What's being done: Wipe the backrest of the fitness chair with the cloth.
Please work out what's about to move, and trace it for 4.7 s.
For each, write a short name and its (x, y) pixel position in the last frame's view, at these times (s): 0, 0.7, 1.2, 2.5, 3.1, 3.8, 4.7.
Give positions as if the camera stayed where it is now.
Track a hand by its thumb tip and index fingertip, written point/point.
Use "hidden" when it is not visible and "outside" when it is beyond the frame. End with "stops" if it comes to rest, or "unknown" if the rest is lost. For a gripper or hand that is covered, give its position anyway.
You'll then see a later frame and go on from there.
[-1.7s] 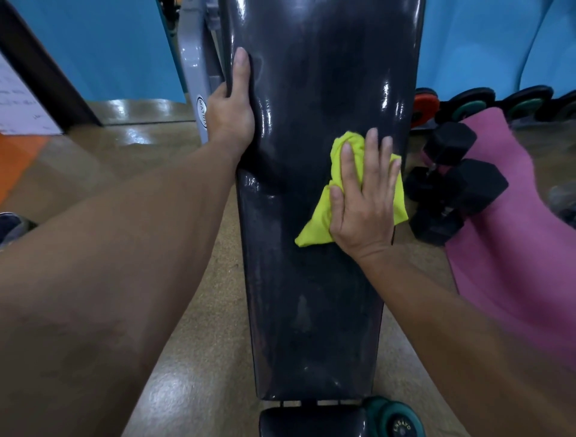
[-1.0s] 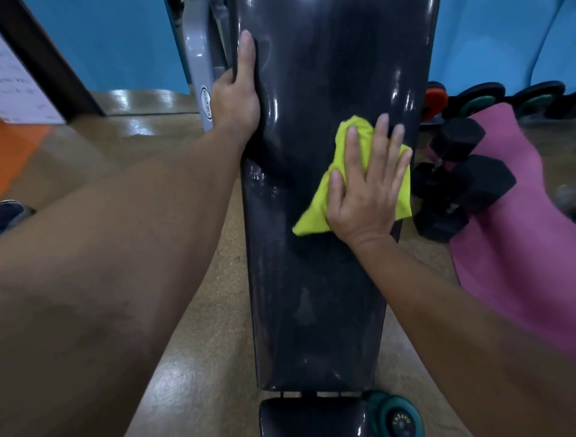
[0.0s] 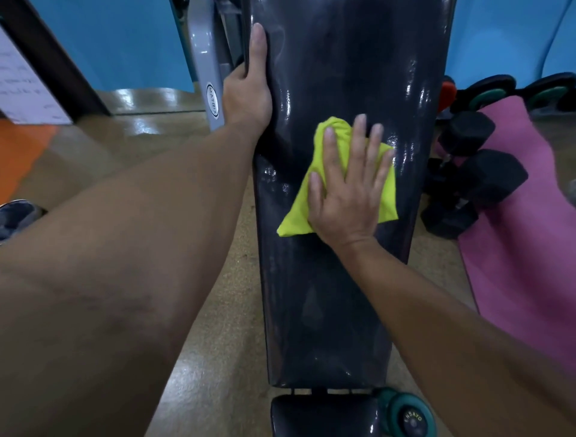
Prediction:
yellow-green cleaning cloth: (339, 179) (333, 205) (353, 192) (302, 215) (310, 218) (288, 237) (359, 229)
left hand: (263, 35)/(282, 75) (270, 52)/(268, 68) (266, 56)/(271, 77) (265, 62)/(269, 82) (263, 61)/(274, 86) (265, 65)/(276, 90) (277, 137)/(278, 141)
right hand: (317, 166)/(333, 128) (305, 194)/(309, 156) (326, 177)/(339, 139) (274, 205)/(272, 169) (283, 205)/(283, 172) (263, 235)/(253, 205) (334, 217)/(343, 182)

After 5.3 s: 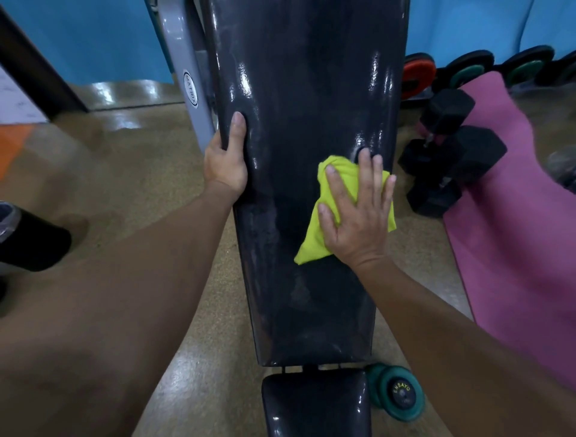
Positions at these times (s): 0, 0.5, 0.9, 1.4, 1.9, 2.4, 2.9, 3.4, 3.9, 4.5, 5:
yellow-green cleaning cloth: (346, 208) (350, 206) (353, 207) (345, 206) (338, 208) (316, 206) (282, 227) (274, 239) (271, 253) (317, 255) (339, 260)
left hand: (237, 115)/(244, 124) (236, 117)/(245, 126) (234, 117)/(245, 130) (235, 119)/(247, 133) (233, 119)/(245, 131) (233, 122)/(243, 130) (234, 123)/(245, 131) (233, 122)/(246, 132) (236, 124)/(247, 132) (236, 130)/(250, 140) (240, 158)/(248, 160)
right hand: (322, 196)/(332, 161) (332, 195)/(349, 159) (336, 197)/(352, 161) (331, 195)/(351, 160) (321, 197)/(339, 162) (294, 196)/(308, 161) (258, 218)/(263, 184) (245, 233)/(243, 203) (245, 247)/(238, 219) (291, 246)/(293, 215) (318, 250)/(324, 219)

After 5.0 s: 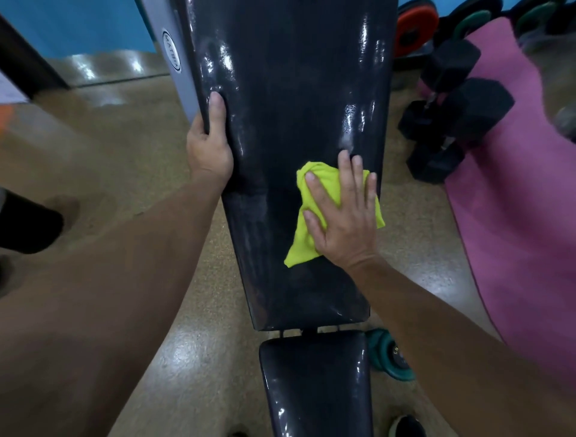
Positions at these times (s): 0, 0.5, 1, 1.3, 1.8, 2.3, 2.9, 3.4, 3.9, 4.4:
yellow-green cleaning cloth: (332, 211) (340, 217) (339, 220) (333, 209) (332, 223) (342, 219) (337, 215) (323, 228) (327, 235) (327, 243)
left hand: (216, 98)/(226, 102) (219, 99)/(225, 111) (218, 98)/(226, 117) (220, 105)/(228, 122) (223, 134)/(237, 152) (224, 135)/(242, 158) (224, 155)/(247, 172) (223, 162)/(250, 180) (226, 164)/(250, 181) (226, 164)/(249, 185)
right hand: (309, 202)/(314, 166) (329, 205)/(341, 170) (330, 210)/(347, 176) (319, 201)/(339, 168) (315, 215)/(329, 181) (328, 209)/(347, 175) (326, 207)/(346, 174) (307, 220)/(323, 188) (312, 227)/(328, 194) (311, 234)/(322, 202)

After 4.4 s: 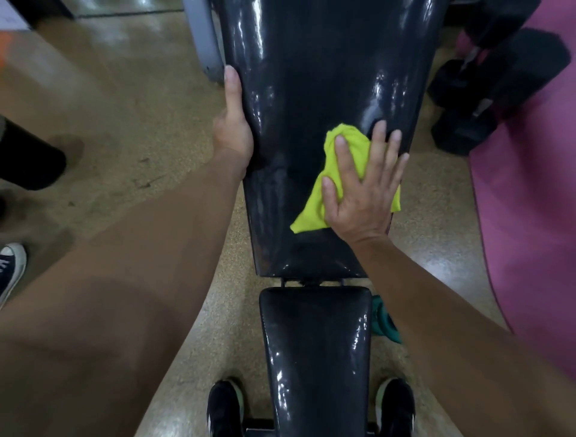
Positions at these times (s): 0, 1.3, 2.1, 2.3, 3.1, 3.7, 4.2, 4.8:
yellow-green cleaning cloth: (347, 180) (292, 202) (286, 208) (282, 229) (308, 225) (326, 228) (349, 225) (356, 230)
right hand: (330, 169)/(347, 132) (266, 194)/(263, 163) (259, 202)/(253, 173) (264, 228)/(248, 206) (281, 219)/(277, 190) (306, 221)/(313, 191) (337, 214)/(352, 183) (351, 219)/(374, 192)

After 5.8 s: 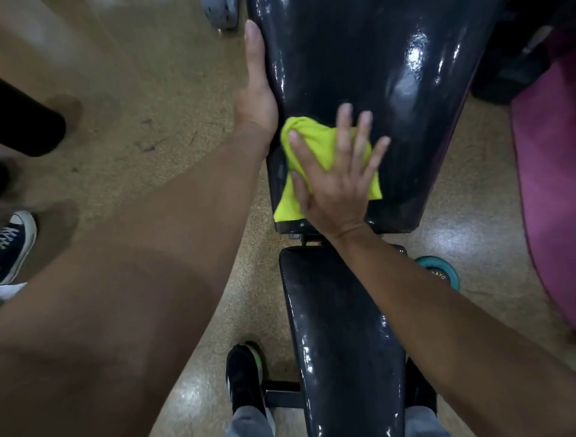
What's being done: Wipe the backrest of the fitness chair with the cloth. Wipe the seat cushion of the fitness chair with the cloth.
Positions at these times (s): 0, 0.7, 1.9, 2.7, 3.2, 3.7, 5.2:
yellow-green cleaning cloth: (324, 168) (310, 208) (307, 213) (326, 213) (344, 227) (381, 217) (416, 257)
left hand: (263, 23)/(289, 57) (263, 22)/(295, 53) (269, 94)/(291, 110) (264, 93)/(280, 104) (265, 97)/(290, 105) (264, 98)/(288, 100) (264, 220)/(280, 235)
right hand: (297, 162)/(301, 124) (289, 207)/(273, 187) (284, 214)/(269, 197) (308, 216)/(291, 199) (333, 233)/(305, 224) (368, 219)/(373, 195) (437, 234)/(421, 236)

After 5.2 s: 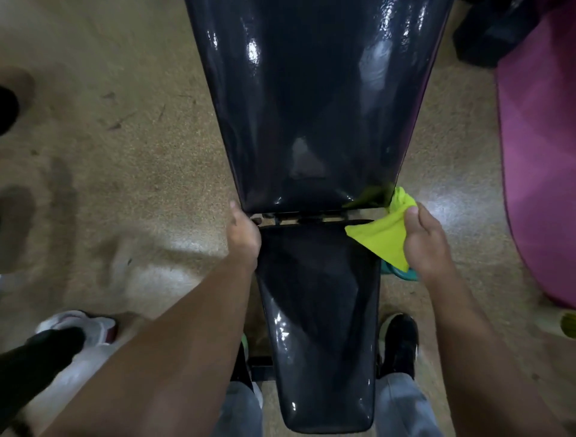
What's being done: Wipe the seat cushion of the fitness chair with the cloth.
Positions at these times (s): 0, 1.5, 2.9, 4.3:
yellow-green cleaning cloth: (391, 232) (354, 239) (286, 264) (324, 276)
left hand: (232, 200)/(253, 215) (259, 225)/(260, 231) (258, 225)/(272, 234) (254, 223)/(264, 237)
right hand: (411, 208)/(396, 210) (331, 228)/(343, 217) (250, 286)/(259, 250) (295, 271)/(299, 247)

